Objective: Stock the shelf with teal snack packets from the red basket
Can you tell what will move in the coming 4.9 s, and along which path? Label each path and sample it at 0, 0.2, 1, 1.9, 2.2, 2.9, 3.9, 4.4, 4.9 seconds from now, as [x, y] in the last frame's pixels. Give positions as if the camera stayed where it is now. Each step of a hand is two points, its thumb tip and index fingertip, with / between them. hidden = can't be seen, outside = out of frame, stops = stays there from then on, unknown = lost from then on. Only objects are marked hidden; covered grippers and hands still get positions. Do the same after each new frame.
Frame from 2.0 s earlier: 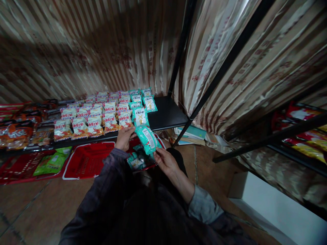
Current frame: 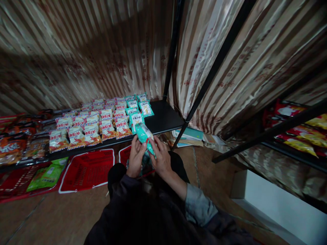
teal snack packet: [145, 137] [140, 141] [150, 150] [159, 121] [156, 112] [150, 113] stops
left hand: [145, 144]/[140, 134] [138, 140]/[136, 137] [151, 154]/[148, 149] [157, 125]/[153, 123] [157, 123]/[153, 117] [154, 122]/[150, 118] [155, 134]/[156, 129] [151, 131]/[152, 122] [157, 120]/[154, 112]
right hand: [149, 152]/[149, 139] [143, 164]/[140, 151] [155, 137]/[152, 138] [165, 126]/[164, 124] [160, 116]/[160, 115] [154, 116]/[154, 115] [156, 124]/[153, 122] [154, 114]/[155, 109] [154, 103]/[154, 103]

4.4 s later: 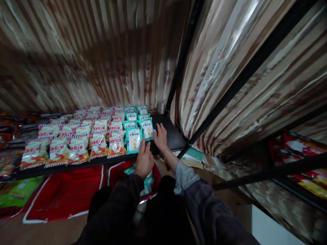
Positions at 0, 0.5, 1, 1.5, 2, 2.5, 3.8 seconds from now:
left hand: [149, 154]/[151, 143] [157, 140]/[155, 130] [155, 140]/[154, 130] stops
right hand: [155, 132]/[156, 126] [155, 119]/[155, 118] [150, 119]/[150, 122] [154, 117]/[152, 119] [155, 113]/[149, 116] [149, 114]/[148, 115] [155, 112]/[150, 114]

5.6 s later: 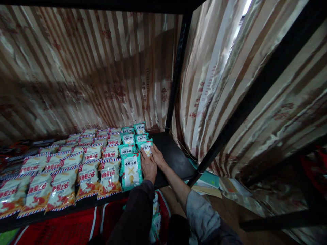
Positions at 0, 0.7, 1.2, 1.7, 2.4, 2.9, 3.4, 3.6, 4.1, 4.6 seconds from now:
teal snack packet: hidden hidden hidden hidden hidden hidden hidden [134, 232] [133, 237] outside
left hand: [149, 156]/[141, 149] [152, 157]/[149, 147] [119, 182]/[112, 170] [116, 182]/[109, 171] [110, 201]/[110, 187] [130, 241]/[129, 228] unknown
right hand: [152, 146]/[150, 143] [156, 150]/[154, 145] [140, 174]/[138, 165] [133, 178]/[134, 166] [130, 193]/[129, 178] [137, 241]/[134, 222] [137, 240]/[135, 226] [136, 233]/[133, 229] [138, 218]/[137, 218] [133, 230]/[132, 225]

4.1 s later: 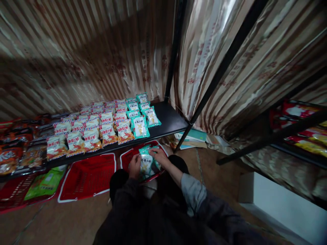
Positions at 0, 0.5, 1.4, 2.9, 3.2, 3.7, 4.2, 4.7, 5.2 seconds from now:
teal snack packet: [146, 162] [148, 162] [153, 159] [139, 142] [141, 142] [142, 140] [146, 138] [143, 142] [146, 152]
left hand: [140, 157]/[141, 156] [143, 150]/[142, 149] [144, 147]/[145, 148] [139, 150]/[138, 145] [140, 150]/[139, 145] [142, 149]/[132, 140] [144, 144]/[139, 137] [143, 139]/[140, 135] [139, 142]/[145, 140]
right hand: [149, 152]/[147, 154] [149, 146]/[148, 146] [155, 140]/[155, 141] [152, 149]/[149, 145] [151, 152]/[149, 145] [152, 152]/[151, 143] [156, 152]/[153, 142] [152, 163]/[144, 153] [160, 150]/[156, 139]

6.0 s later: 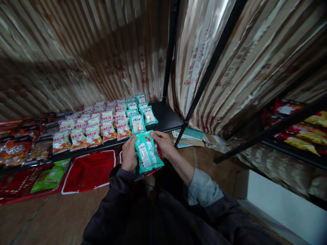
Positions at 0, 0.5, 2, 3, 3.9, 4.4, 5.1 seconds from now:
teal snack packet: [148, 152] [149, 147] [142, 136] [140, 137] [146, 140] [142, 143] [153, 146]
left hand: [137, 136]/[139, 138] [144, 144]/[146, 141] [140, 141]/[142, 139] [137, 143]/[139, 139] [136, 146]/[135, 142] [140, 145]/[141, 143] [152, 149]/[150, 145]

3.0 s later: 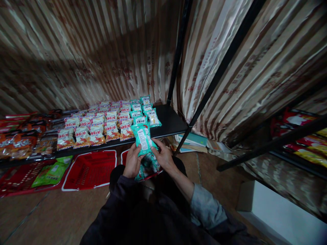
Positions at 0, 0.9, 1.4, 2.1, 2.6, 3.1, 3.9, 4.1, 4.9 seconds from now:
teal snack packet: [144, 139] [149, 142] [145, 145] [156, 148] [156, 139] [160, 123] [157, 120] stops
left hand: [141, 144]/[142, 140] [140, 147]/[138, 144] [144, 147]/[144, 145] [155, 152]/[153, 147] [157, 147]/[153, 144] [160, 131]/[154, 125] [158, 133]/[156, 124] stops
right hand: [152, 147]/[151, 138] [157, 145]/[153, 145] [152, 152]/[150, 150] [161, 142]/[159, 141] [164, 141]/[161, 138] [165, 125]/[164, 124] [161, 124]/[163, 119] [160, 124]/[162, 116] [157, 123]/[156, 115]

